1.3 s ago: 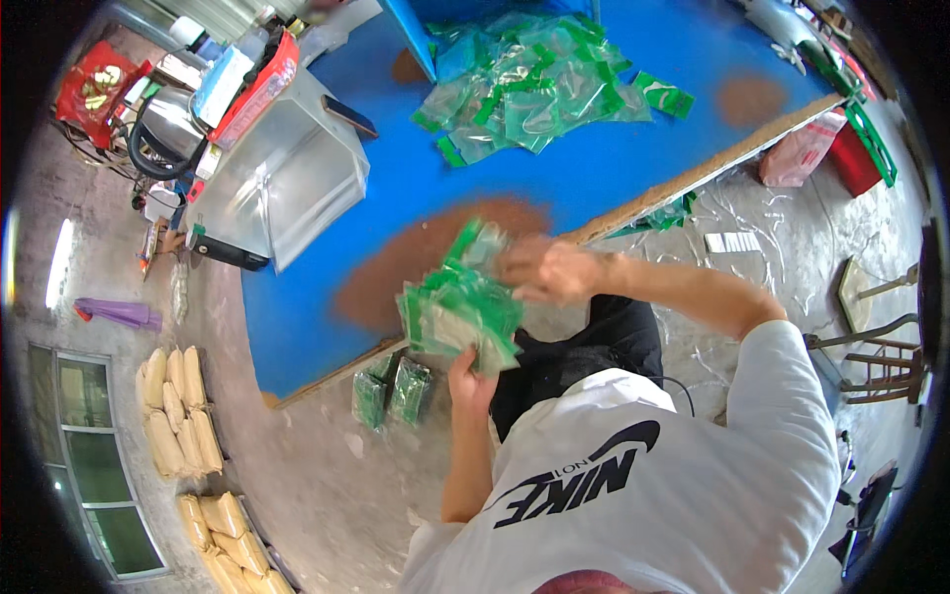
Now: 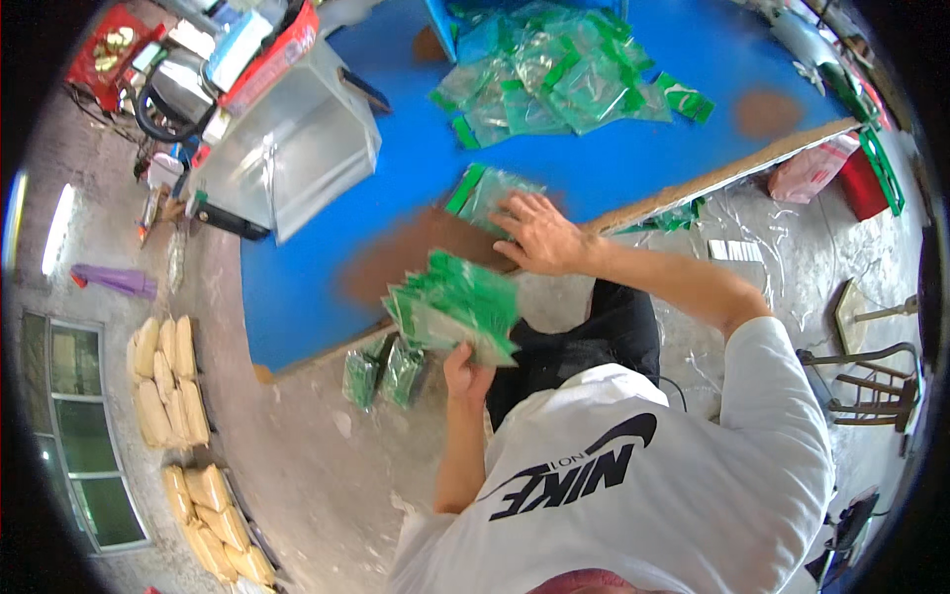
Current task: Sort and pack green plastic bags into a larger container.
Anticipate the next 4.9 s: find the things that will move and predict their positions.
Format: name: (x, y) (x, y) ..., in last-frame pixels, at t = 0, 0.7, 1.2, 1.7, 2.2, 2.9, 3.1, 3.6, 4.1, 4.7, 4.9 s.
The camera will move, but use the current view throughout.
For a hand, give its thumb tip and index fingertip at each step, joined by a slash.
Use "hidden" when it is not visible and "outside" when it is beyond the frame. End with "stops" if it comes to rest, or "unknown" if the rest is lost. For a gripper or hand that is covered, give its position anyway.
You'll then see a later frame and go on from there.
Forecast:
stack of green-topped plastic bags: (456, 309) (445, 304) (441, 305) (442, 318) (450, 219) (451, 204) (464, 182) (473, 209) (467, 215) (505, 245) (487, 246)
small green-topped plastic bag: (494, 198) (467, 263) hidden hidden hidden hidden hidden hidden hidden hidden hidden
left hand: (464, 346)/(469, 310) (458, 334)/(457, 309) (455, 337)/(453, 311) (458, 341)/(457, 316) (459, 247)/(425, 206) (471, 241)/(407, 195) (464, 234)/(416, 211) (487, 251)/(413, 194) (487, 251)/(415, 197) (499, 276)/(443, 204) (465, 256)/(409, 213)
right hand: (497, 251)/(493, 217) (473, 170)/(469, 146) (505, 157)/(513, 126) (461, 270)/(470, 224) (475, 249)/(468, 181) (461, 248)/(469, 182) (458, 209)/(475, 166) (489, 229)/(492, 172) (481, 224)/(480, 182) (495, 268)/(481, 202) (478, 264)/(474, 210)

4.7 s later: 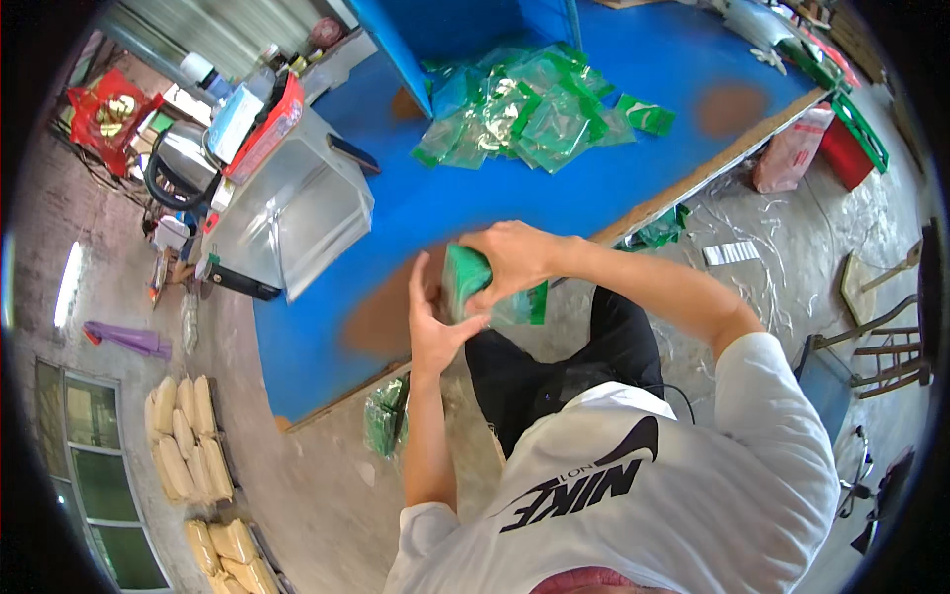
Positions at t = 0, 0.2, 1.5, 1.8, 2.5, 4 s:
stack of green-topped plastic bags: (487, 285) (470, 288) (538, 234) (526, 235) (513, 228) (526, 258)
large clear plastic bag: hidden hidden (317, 222) (317, 229) (352, 285) (440, 248)
left hand: (485, 314)/(427, 255) (450, 299)/(398, 267) (340, 228)/(335, 236) (338, 238)/(335, 245) (386, 273)/(379, 286) (472, 226)/(468, 230)
right hand: (480, 307)/(461, 249) (463, 305)/(455, 257) (547, 206)/(532, 211) (534, 204)/(521, 214) (519, 201)/(506, 209) (502, 236)/(505, 243)

